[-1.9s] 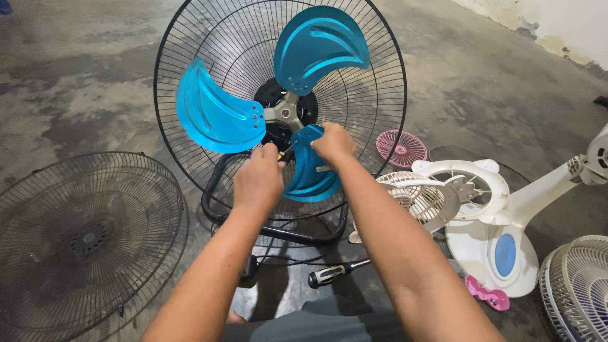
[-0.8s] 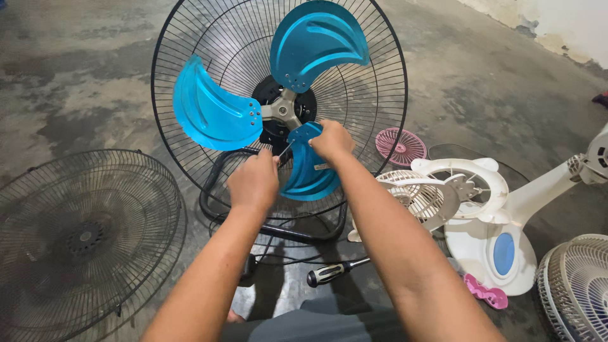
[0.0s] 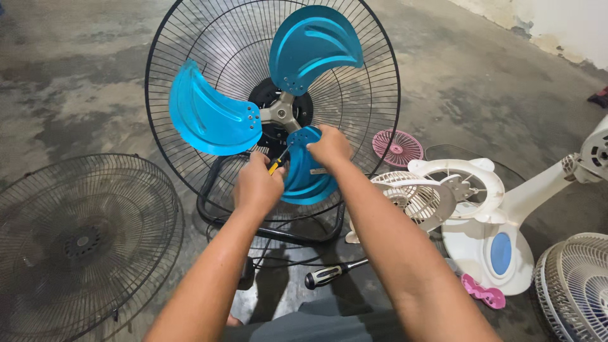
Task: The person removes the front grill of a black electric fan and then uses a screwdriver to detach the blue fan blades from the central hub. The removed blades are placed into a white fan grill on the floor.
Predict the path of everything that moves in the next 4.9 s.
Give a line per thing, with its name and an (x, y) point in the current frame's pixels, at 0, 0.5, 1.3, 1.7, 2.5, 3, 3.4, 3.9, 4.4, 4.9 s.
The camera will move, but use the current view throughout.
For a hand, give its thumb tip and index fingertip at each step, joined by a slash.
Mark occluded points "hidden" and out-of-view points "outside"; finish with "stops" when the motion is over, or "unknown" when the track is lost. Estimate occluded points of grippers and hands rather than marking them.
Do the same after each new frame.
yellow and black screwdriver: (276, 164) (268, 167) (291, 166) (289, 164) (292, 167) (343, 157) (410, 176) (447, 204) (446, 206) (489, 219)
blue fan blade with white sticker: (306, 171) (309, 171) (320, 203) (310, 203) (305, 222) (372, 197) (437, 214) (472, 234) (470, 237) (513, 249)
left hand: (282, 169)/(265, 162) (273, 172)/(259, 163) (299, 179)/(291, 175) (293, 176)/(286, 174) (297, 178)/(290, 174) (346, 168)/(342, 166) (410, 187)/(408, 184) (446, 210)/(446, 207) (447, 213)/(445, 211) (485, 226)/(482, 222)
right hand: (308, 146)/(316, 127) (313, 148)/(321, 131) (320, 178)/(321, 166) (315, 174)/(325, 158) (302, 182)/(309, 180) (392, 176)/(390, 171) (466, 209)/(465, 207) (459, 262)/(460, 263) (455, 257)/(459, 246) (520, 249)/(520, 239)

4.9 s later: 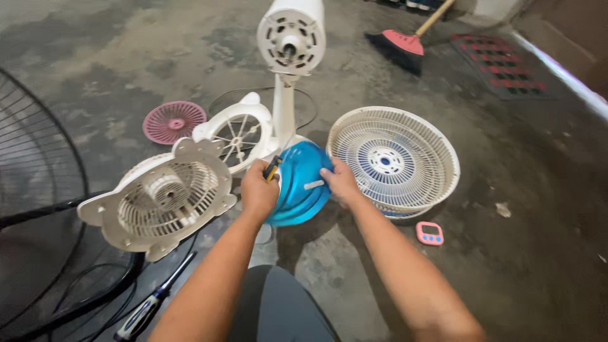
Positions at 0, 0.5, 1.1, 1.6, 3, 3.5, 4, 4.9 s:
yellow and black screwdriver: (274, 166) (327, 172) (318, 173) (262, 167) outside outside outside outside
blue fan blade with white sticker: (302, 183) (373, 163) (368, 182) (387, 189) stops
left hand: (274, 175)/(271, 173) (332, 179)/(320, 176) (319, 181)/(310, 176) (266, 175)/(257, 171) outside outside outside outside
right hand: (321, 171)/(319, 162) (396, 164)/(398, 159) (384, 169)/(408, 162) (295, 164)/(317, 138) outside/(1, 196) outside outside outside

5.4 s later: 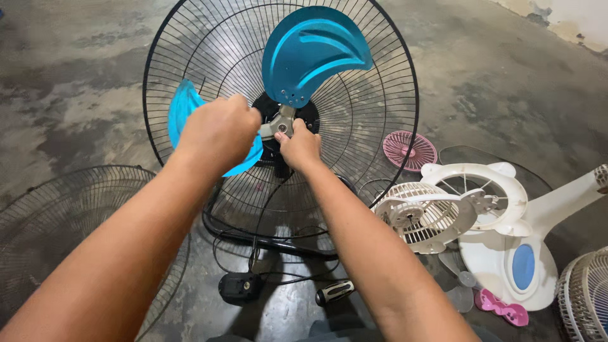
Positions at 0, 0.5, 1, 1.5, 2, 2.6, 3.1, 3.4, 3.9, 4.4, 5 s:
left hand: (245, 127)/(242, 126) (238, 127)/(237, 105) (247, 123)/(225, 116) (247, 121)/(232, 109) (254, 121)/(228, 111) (235, 114)/(232, 94) (242, 119)/(227, 104) (244, 120)/(236, 99) (245, 117)/(233, 101) (237, 121)/(237, 94) (249, 115)/(229, 112)

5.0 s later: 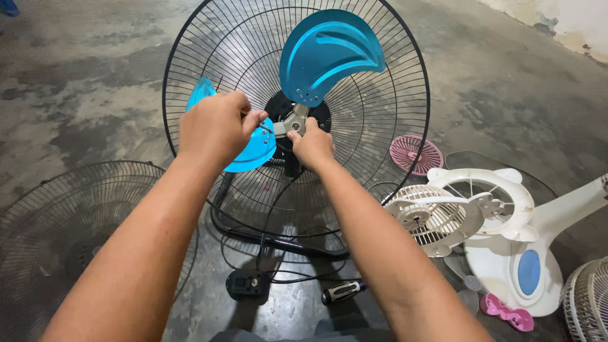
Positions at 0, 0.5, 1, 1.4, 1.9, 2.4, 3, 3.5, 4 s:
yellow and black screwdriver: (257, 122) (225, 118) (213, 126) (217, 131) (252, 136) (358, 150) (476, 210) (505, 249) (497, 264)
left hand: (265, 113)/(245, 110) (225, 99)/(216, 109) (205, 110)/(198, 116) (209, 117)/(204, 125) (243, 123)/(238, 130) (358, 146)/(348, 141) (474, 220)/(459, 216) (507, 260)/(487, 255) (498, 273)/(479, 267)
right hand: (290, 134)/(306, 127) (288, 130)/(297, 116) (278, 132)/(276, 130) (275, 130)/(273, 127) (306, 142)/(311, 137) (412, 169)/(411, 166) (507, 243)/(509, 241) (514, 289)/(516, 284) (495, 290)/(497, 286)

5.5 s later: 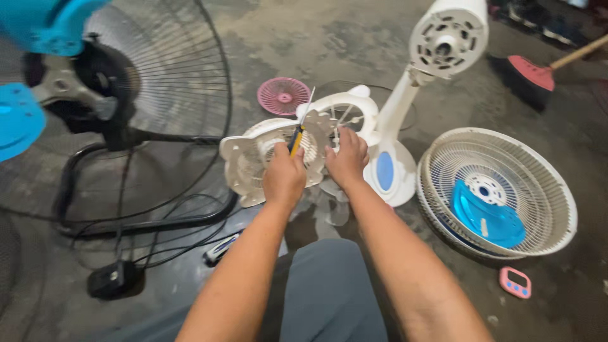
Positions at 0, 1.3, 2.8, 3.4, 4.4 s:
yellow and black screwdriver: (297, 139) outside outside outside outside
left hand: (300, 150)/(288, 150) outside outside outside outside
right hand: (327, 151)/(340, 128) (116, 126)/(118, 89) (130, 132)/(75, 89) stops

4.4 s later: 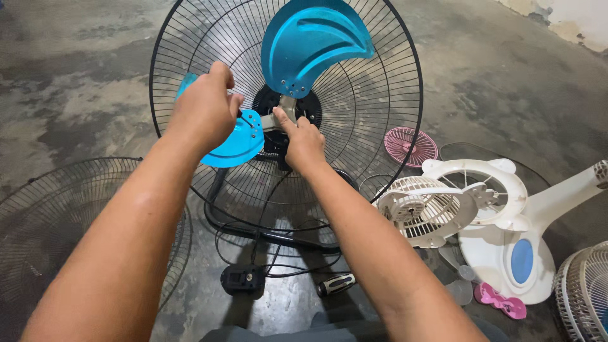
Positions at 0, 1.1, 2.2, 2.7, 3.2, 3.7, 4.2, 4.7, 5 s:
yellow and black screwdriver: (240, 115) (234, 111) (236, 114) (234, 116) (245, 120) (236, 118) (241, 116) (246, 121) (228, 116)
left hand: (241, 97)/(226, 84) (237, 89)/(224, 79) (229, 96)/(212, 97) (232, 101)/(205, 101) (245, 102)/(230, 103) (229, 97)/(209, 99) (234, 108)/(230, 103) (237, 85)/(221, 94) (227, 95)/(206, 102)

